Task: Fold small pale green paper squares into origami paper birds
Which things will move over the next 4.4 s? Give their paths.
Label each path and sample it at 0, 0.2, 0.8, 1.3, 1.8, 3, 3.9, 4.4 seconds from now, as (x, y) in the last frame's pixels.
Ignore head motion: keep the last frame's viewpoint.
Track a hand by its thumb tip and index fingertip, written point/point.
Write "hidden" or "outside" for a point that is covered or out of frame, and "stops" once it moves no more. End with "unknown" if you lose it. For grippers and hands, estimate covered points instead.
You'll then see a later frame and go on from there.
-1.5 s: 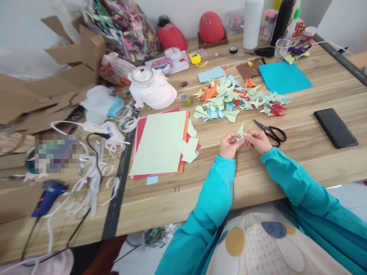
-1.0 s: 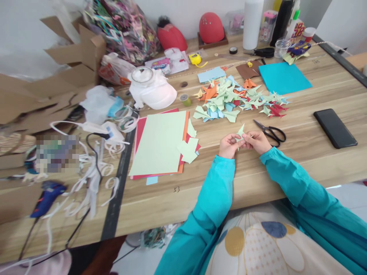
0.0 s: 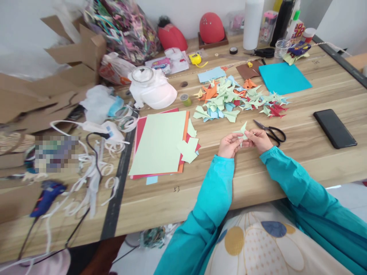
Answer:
right hand: (245, 132)/(250, 141) (245, 131)/(251, 141) (243, 135)/(248, 141) (242, 136)/(248, 143) (243, 135)/(249, 142) (253, 124)/(249, 133) (243, 136)/(244, 134) (244, 134)/(245, 137)

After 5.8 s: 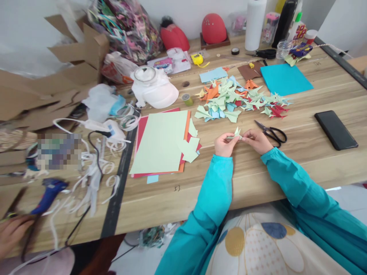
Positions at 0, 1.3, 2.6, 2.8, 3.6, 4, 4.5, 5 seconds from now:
pale green origami bird: (237, 135) (235, 135) (237, 137) (238, 138) (237, 138) (240, 139) (245, 145) (244, 142)
left hand: (241, 137)/(236, 136) (239, 137)/(233, 128) (240, 138)/(236, 135) (242, 140)/(237, 136) (241, 138)/(237, 136) (241, 138)/(238, 136) (247, 143)/(244, 141) (248, 144)/(242, 134)

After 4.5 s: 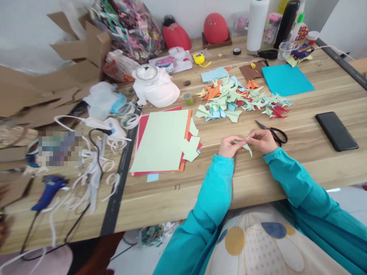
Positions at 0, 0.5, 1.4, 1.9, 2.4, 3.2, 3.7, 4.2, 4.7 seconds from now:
pale green origami bird: (245, 144) (245, 142) (243, 139) (243, 139) (244, 138) (243, 138) (241, 137) (238, 137) (237, 137)
left hand: (248, 142)/(245, 141) (249, 144)/(243, 133) (244, 139)/(242, 133) (234, 130)/(237, 127) (237, 133)/(237, 126) (243, 138)/(239, 130) (246, 140)/(242, 132) (243, 138)/(238, 130) (242, 138)/(236, 130)
right hand: (245, 140)/(248, 141) (246, 138)/(250, 140) (242, 144)/(251, 149) (243, 142)/(250, 149) (244, 139)/(251, 148) (243, 140)/(248, 151) (243, 139)/(251, 150) (243, 140)/(251, 149) (244, 136)/(249, 147)

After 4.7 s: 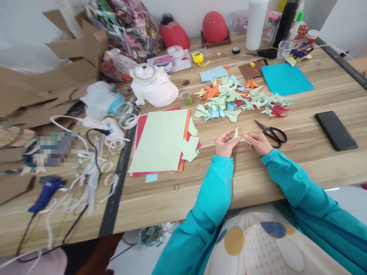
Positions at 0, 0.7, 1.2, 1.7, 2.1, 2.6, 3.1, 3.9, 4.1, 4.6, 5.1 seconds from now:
pale green origami bird: (237, 137) (236, 137) (236, 136) (238, 137) (240, 138) (239, 145) (239, 142) (242, 138) stops
left hand: (242, 138)/(236, 130) (240, 136)/(235, 131) (241, 137)/(235, 132) (242, 138)/(240, 136) (243, 139)/(241, 139) (242, 136)/(241, 142) (238, 132)/(241, 139) (243, 137)/(242, 143) (246, 140)/(245, 145) (245, 139)/(241, 146) (240, 135)/(230, 146)
right hand: (244, 136)/(249, 147) (244, 135)/(248, 146) (243, 136)/(247, 145) (242, 140)/(247, 149) (242, 142)/(248, 151) (241, 146)/(250, 154) (241, 143)/(248, 151) (244, 139)/(247, 147) (244, 139)/(247, 147) (245, 139)/(249, 147) (246, 134)/(255, 147)

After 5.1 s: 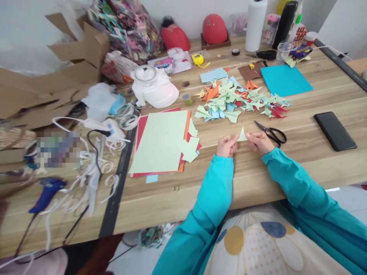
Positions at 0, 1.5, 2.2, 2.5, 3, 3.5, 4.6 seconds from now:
left hand: (239, 136)/(230, 146) (244, 142)/(238, 136) (240, 141)/(238, 135) (240, 141)/(238, 136) (240, 139)/(239, 137) (243, 143)/(239, 137) (240, 142)/(238, 139)
right hand: (246, 134)/(254, 147) (242, 138)/(239, 133) (241, 140)/(238, 139) (240, 141)/(239, 140) (241, 140)/(241, 136) (241, 141)/(241, 137) (242, 141)/(242, 139)

